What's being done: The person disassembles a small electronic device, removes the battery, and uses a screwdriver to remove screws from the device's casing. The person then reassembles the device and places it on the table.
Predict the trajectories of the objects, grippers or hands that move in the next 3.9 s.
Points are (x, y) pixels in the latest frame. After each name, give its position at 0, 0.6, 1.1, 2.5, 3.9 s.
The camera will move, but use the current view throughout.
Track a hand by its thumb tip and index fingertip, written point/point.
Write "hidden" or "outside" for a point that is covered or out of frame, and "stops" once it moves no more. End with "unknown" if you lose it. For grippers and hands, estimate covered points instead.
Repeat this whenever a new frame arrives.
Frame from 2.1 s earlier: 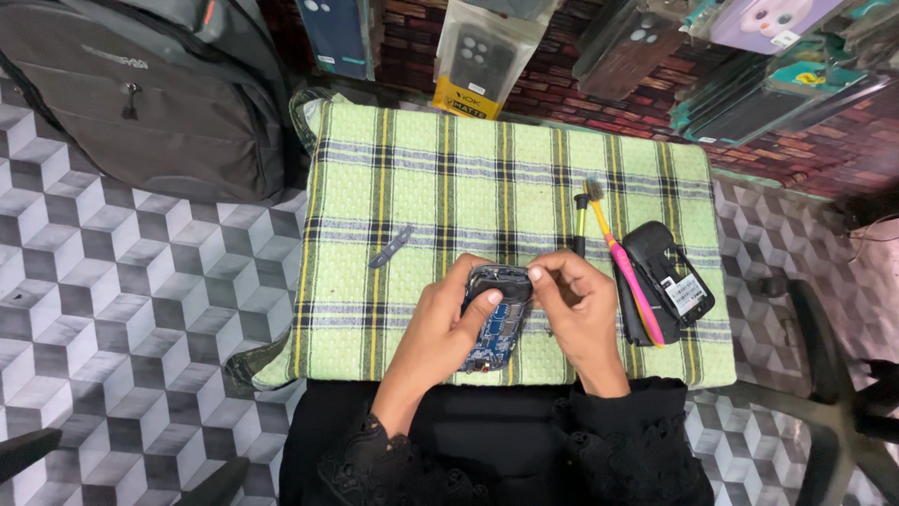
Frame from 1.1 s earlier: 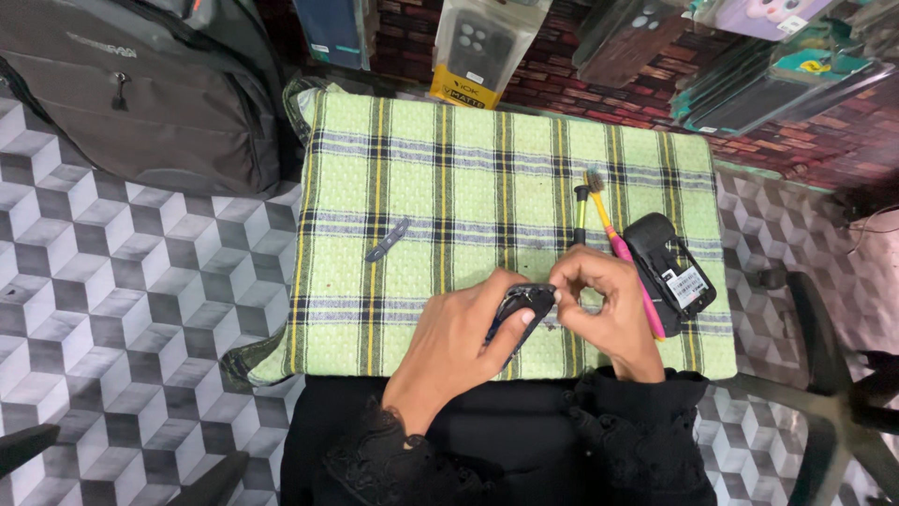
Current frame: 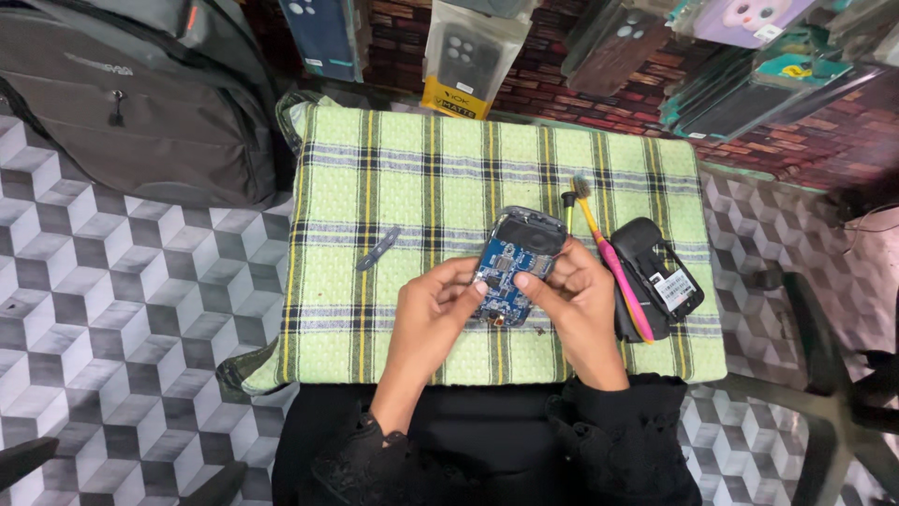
blue phone circuit board: (517, 270) (518, 274) (520, 271) (521, 274) (491, 287)
phone front frame with white display panel: (531, 216) (532, 221) (537, 214) (537, 216) (484, 272)
left hand: (484, 286)/(490, 263) (486, 290)/(495, 274) (489, 296)/(494, 258) (483, 288)/(494, 260) (469, 259)/(487, 266)
right hand: (516, 279)/(526, 241) (519, 284)/(529, 242) (524, 280)/(534, 233) (522, 281)/(532, 236) (488, 286)/(510, 237)

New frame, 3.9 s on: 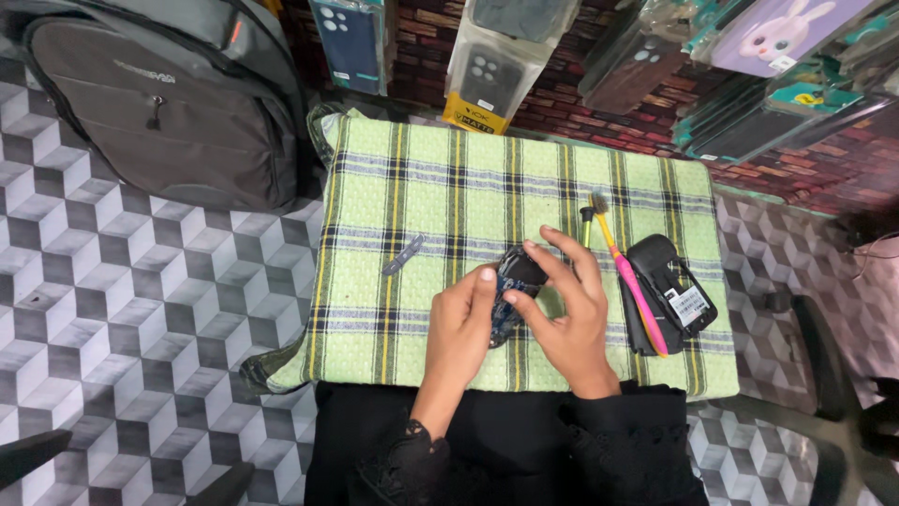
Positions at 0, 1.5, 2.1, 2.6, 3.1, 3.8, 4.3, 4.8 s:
blue phone circuit board: (511, 295) (490, 336) (472, 366) stops
phone front frame with white display panel: (503, 281) (369, 253) (361, 258) (452, 279) (500, 307) (503, 315) (512, 324) (511, 317)
small gray plastic strip: (403, 254) (403, 254) (471, 266) (530, 277) (532, 257) (539, 258) (548, 278) (539, 267)
left hand: (489, 268)/(505, 275) (326, 255)/(320, 217) (319, 260)/(321, 213) (419, 264)/(430, 232) (481, 279)/(495, 257) (494, 272)/(502, 273) (502, 279)/(491, 304) (494, 270)/(493, 291)
right hand: (506, 294)/(530, 247) (495, 299)/(492, 269) (428, 271)/(414, 241) (539, 283)/(544, 265) (549, 289)/(550, 275) (528, 291)/(529, 269) (534, 290)/(568, 266) (548, 287)/(549, 260)

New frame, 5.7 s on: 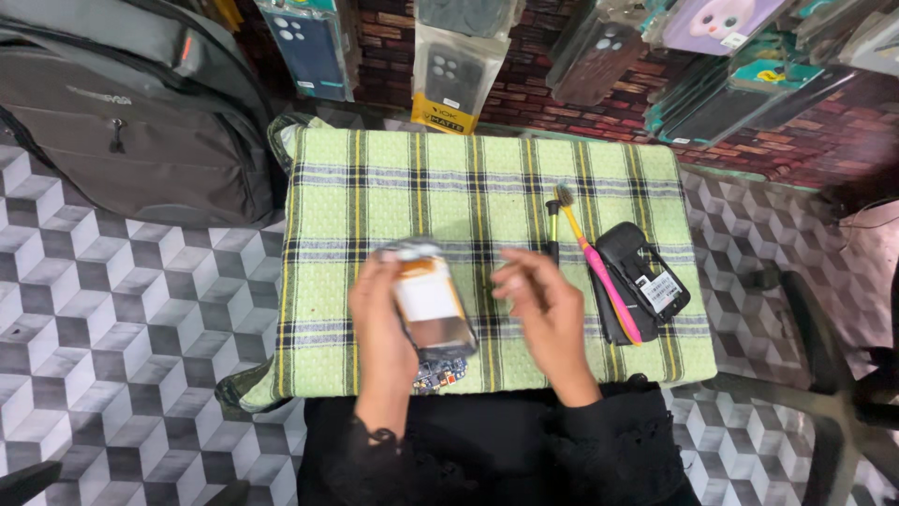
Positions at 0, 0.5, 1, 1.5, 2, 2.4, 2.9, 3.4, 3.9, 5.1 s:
blue phone circuit board: (438, 370) (426, 337) (430, 329) (441, 313) (471, 257) (428, 287) (422, 287) (424, 286) (422, 285) (449, 291)
phone front frame with white display panel: (428, 299) (353, 286) (344, 286) (349, 286) (351, 286) (395, 276) (414, 283) (418, 281) (417, 281) (443, 286)
left hand: (391, 256)/(405, 245) (288, 265)/(322, 235) (274, 276)/(306, 237) (282, 273)/(316, 239) (287, 272)/(318, 240) (342, 252)/(394, 231) (350, 257)/(420, 231) (346, 259)/(415, 233) (350, 258)/(411, 231) (416, 255)/(444, 238)
right hand: (510, 276)/(503, 252) (402, 373)/(432, 287) (412, 379)/(453, 289) (438, 346)/(457, 279) (480, 297)/(524, 237) (439, 336)/(478, 298) (427, 337)/(447, 304) (426, 336)/(437, 311) (426, 341)/(437, 311) (435, 326)/(482, 262)

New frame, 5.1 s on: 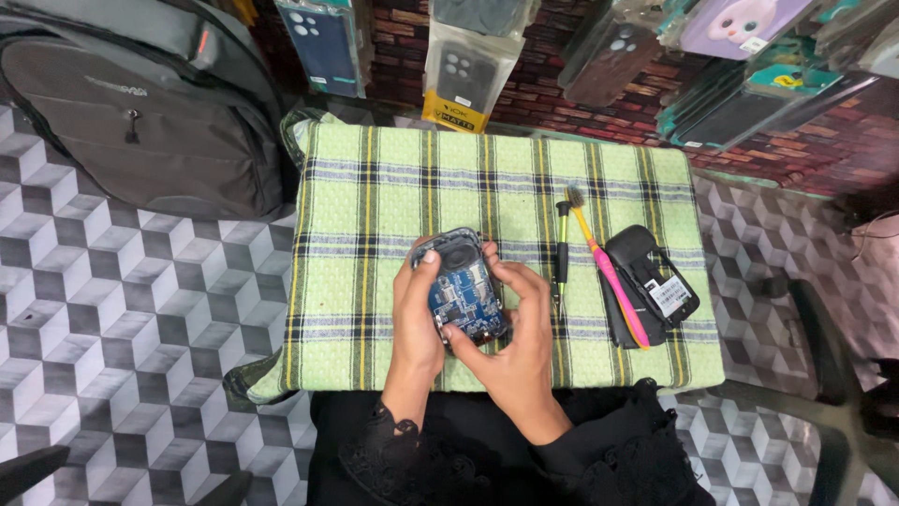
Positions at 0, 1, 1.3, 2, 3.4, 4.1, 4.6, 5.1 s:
blue phone circuit board: (464, 291) (486, 302) (482, 302) (466, 285) (440, 297) (434, 292) (440, 291) (450, 303)
phone front frame with white display panel: (458, 285) (485, 296) (480, 298) (462, 281) (436, 292) (432, 288) (437, 288) (447, 299)
black and green screwdriver: (562, 257) (562, 257) (562, 257) (562, 257) (767, 309) (725, 295) (704, 279) (683, 265)
black phone rear housing with white label: (656, 277) (656, 277) (656, 277) (656, 277) (656, 277) (683, 259) (577, 259) (621, 256)
left hand: (432, 254)/(459, 238) (463, 264)/(470, 253) (470, 271)/(475, 246) (455, 313)/(446, 226) (427, 260)/(427, 240) (373, 248)/(417, 237) (399, 243)/(419, 236) (449, 269)/(452, 241)
right hand: (448, 325)/(498, 263) (460, 329)/(506, 253) (463, 330)/(507, 247) (614, 258)/(618, 249) (726, 281)/(733, 286) (663, 281)/(725, 261) (546, 286)/(619, 248) (631, 278)/(694, 246)

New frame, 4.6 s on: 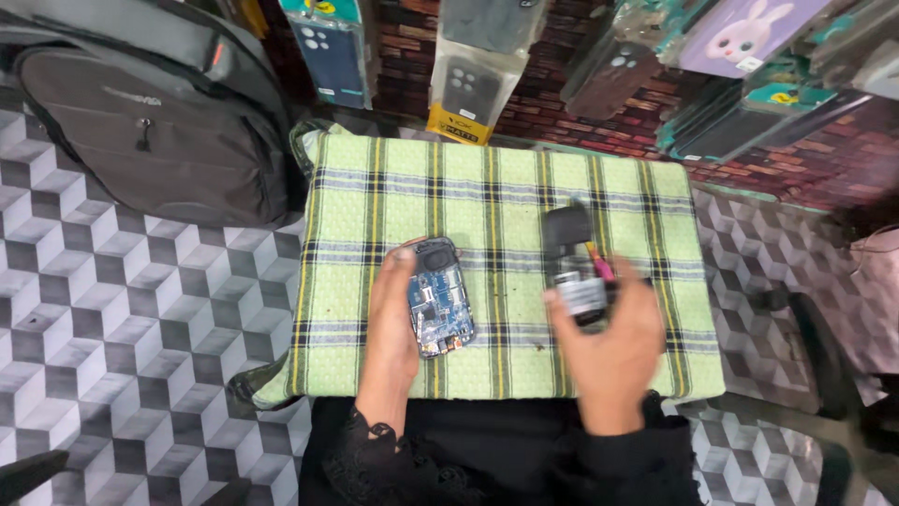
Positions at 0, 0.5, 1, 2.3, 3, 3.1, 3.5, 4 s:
blue phone circuit board: (441, 298) (451, 310) (445, 308) (446, 314) (474, 330) (474, 330) (479, 330) (482, 331)
phone front frame with white display panel: (438, 295) (449, 306) (443, 304) (443, 310) (474, 323) (474, 323) (479, 323) (481, 324)
black and green screwdriver: (700, 287) (680, 273) (661, 304) (586, 278) (569, 311) (568, 311) (574, 310) (575, 311)
black phone rear housing with white label: (576, 267) (618, 264) stops
left hand: (402, 251)/(421, 244) (451, 277)/(453, 250) (439, 270)/(442, 255) (441, 279)/(447, 268) (473, 308)/(479, 292) (474, 309)/(481, 294) (483, 308)/(488, 291) (489, 307)/(490, 290)
right hand: (546, 293)/(617, 256) (629, 286)/(691, 254) (644, 302)/(719, 297) (587, 269)/(640, 275) (524, 301)/(558, 254) (522, 302)/(557, 254) (531, 305)/(570, 253) (528, 303)/(572, 254)

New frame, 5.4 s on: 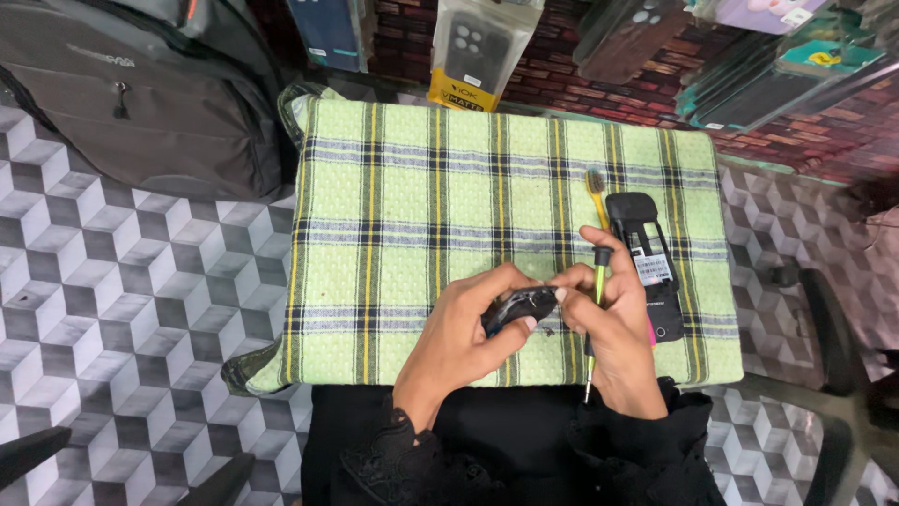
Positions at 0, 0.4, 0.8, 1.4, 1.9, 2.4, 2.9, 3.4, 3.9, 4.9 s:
blue phone circuit board: (517, 309) (504, 324) (494, 323) stops
phone front frame with white display panel: (520, 304) (505, 317) (494, 315) (497, 313) (490, 318) stops
black and green screwdriver: (597, 302) (585, 317) (621, 291) (630, 287) (652, 280) (588, 275) (590, 279) (585, 323) (656, 284) (615, 298)
left hand: (527, 324)/(532, 300) (513, 294)/(514, 274) (509, 285)/(529, 273) (543, 317)/(541, 298) (516, 296)/(516, 288) (507, 292)/(509, 288) (509, 291)/(512, 289) (515, 297)/(516, 294) (517, 286)/(519, 283) (520, 291)/(522, 282)
right hand: (561, 292)/(583, 231) (573, 268)/(575, 235) (659, 254)/(674, 223) (678, 279)/(717, 251) (620, 273)/(743, 276) (562, 273)/(645, 275) (558, 275)/(638, 274) (546, 292)/(611, 321) (621, 277)/(745, 290) (582, 293)/(703, 298)

